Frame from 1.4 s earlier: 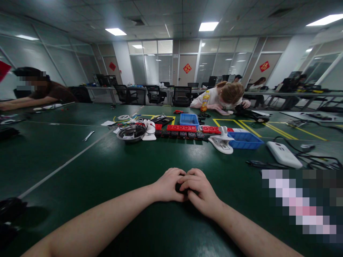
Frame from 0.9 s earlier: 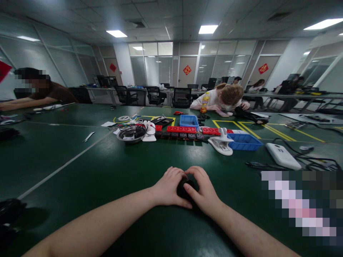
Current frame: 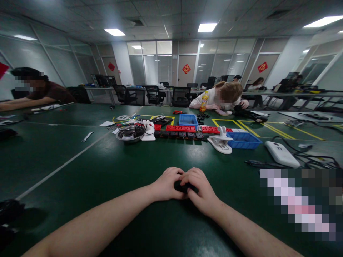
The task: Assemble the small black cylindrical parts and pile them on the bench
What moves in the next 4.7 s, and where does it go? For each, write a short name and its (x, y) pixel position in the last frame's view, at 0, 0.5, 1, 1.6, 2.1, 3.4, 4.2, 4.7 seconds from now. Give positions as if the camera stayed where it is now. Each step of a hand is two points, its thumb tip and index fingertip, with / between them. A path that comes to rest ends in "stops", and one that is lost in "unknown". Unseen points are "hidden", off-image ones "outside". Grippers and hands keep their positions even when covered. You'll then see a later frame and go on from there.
left hand: (185, 198)/(186, 187) (191, 205)/(190, 179) (188, 197)/(186, 182) (184, 199)/(186, 189) (191, 205)/(187, 177) (184, 203)/(187, 188) (189, 202)/(186, 184) (185, 201)/(185, 191)
right hand: (190, 190)/(183, 189) (186, 181)/(185, 173) (182, 184)/(184, 180) (191, 192)/(184, 195) (185, 184)/(181, 178) (189, 195)/(182, 199) (182, 185)/(184, 184) (187, 191)/(182, 192)

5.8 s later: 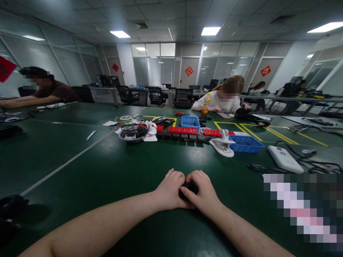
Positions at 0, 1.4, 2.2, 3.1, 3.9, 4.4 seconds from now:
left hand: (193, 209)/(187, 187) (193, 207)/(187, 185) (185, 203)/(191, 188) (189, 203)/(185, 186) (190, 207)/(190, 182) (191, 206)/(185, 186)
right hand: (182, 187)/(188, 186) (181, 187)/(186, 184) (187, 192)/(179, 191) (184, 187)/(184, 184) (190, 189)/(183, 187) (184, 184)/(188, 183)

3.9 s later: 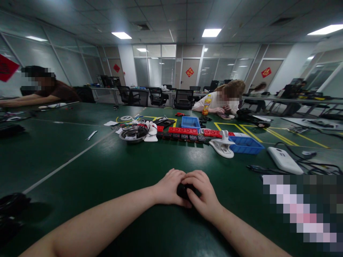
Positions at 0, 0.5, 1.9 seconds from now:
left hand: (190, 207)/(190, 182) (191, 205)/(184, 186) (192, 207)/(187, 183)
right hand: (190, 189)/(183, 186) (184, 184)/(188, 183) (183, 186)/(188, 182)

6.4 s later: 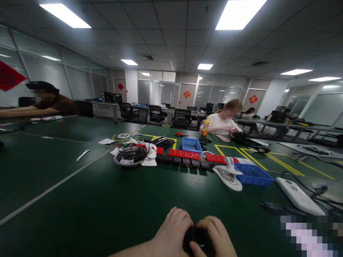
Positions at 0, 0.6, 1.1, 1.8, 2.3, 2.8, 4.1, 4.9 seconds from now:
black round cap piece: (200, 240) (199, 247) (203, 245) (200, 250) (204, 249) (204, 251) (207, 255) outside
black cylindrical part: (189, 246) (188, 247) (192, 254) (187, 248) (191, 256) (191, 256) outside (189, 256)
left hand: (194, 256)/(193, 233) outside/(202, 240) outside/(197, 237) outside/(202, 249) outside/(200, 230) outside/(196, 242) outside/(199, 237) outside/(206, 249)
right hand: (194, 242)/(195, 229) (205, 248)/(193, 243) (196, 249)/(197, 236) outside (201, 253)/(198, 231) (198, 250)/(200, 243) outside/(198, 238) outside

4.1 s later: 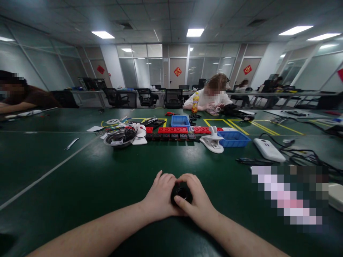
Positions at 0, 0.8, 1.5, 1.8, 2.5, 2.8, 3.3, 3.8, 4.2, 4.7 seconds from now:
black round cap piece: (182, 193) (176, 197) (182, 194) (182, 195) (181, 197) (182, 192) (190, 180) (185, 185) stops
black cylindrical part: (175, 200) (172, 199) (175, 201) (175, 201) (173, 201) (173, 197) (175, 192) (100, 184) (36, 212) hidden
left hand: (186, 213)/(181, 186) (179, 212)/(185, 192) (187, 218)/(179, 190) (185, 212)/(178, 193) (178, 217)/(187, 190) (181, 212)/(182, 192) (183, 204)/(184, 189) (99, 190)/(108, 180) (23, 216)/(49, 204) (49, 220)/(61, 197)
right hand: (176, 196)/(177, 185) (183, 198)/(169, 199) (176, 194)/(179, 187) (177, 194)/(176, 191) (177, 200)/(173, 185) (176, 197)/(176, 184) (187, 183)/(190, 184) (184, 189)/(182, 180) stops

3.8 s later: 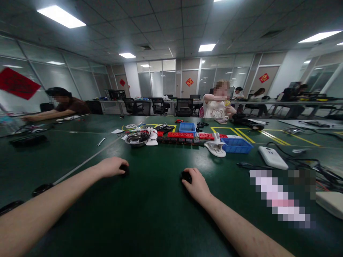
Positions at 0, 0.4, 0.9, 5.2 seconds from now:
black cylindrical part: (124, 168) (85, 181) hidden (51, 182)
left hand: (123, 172)/(129, 167) (79, 181)/(92, 177) (94, 186)/(100, 173) (60, 178)/(55, 176)
right hand: (185, 180)/(183, 173) (185, 181)/(183, 172) (184, 180)/(182, 172) (180, 180)/(178, 182)

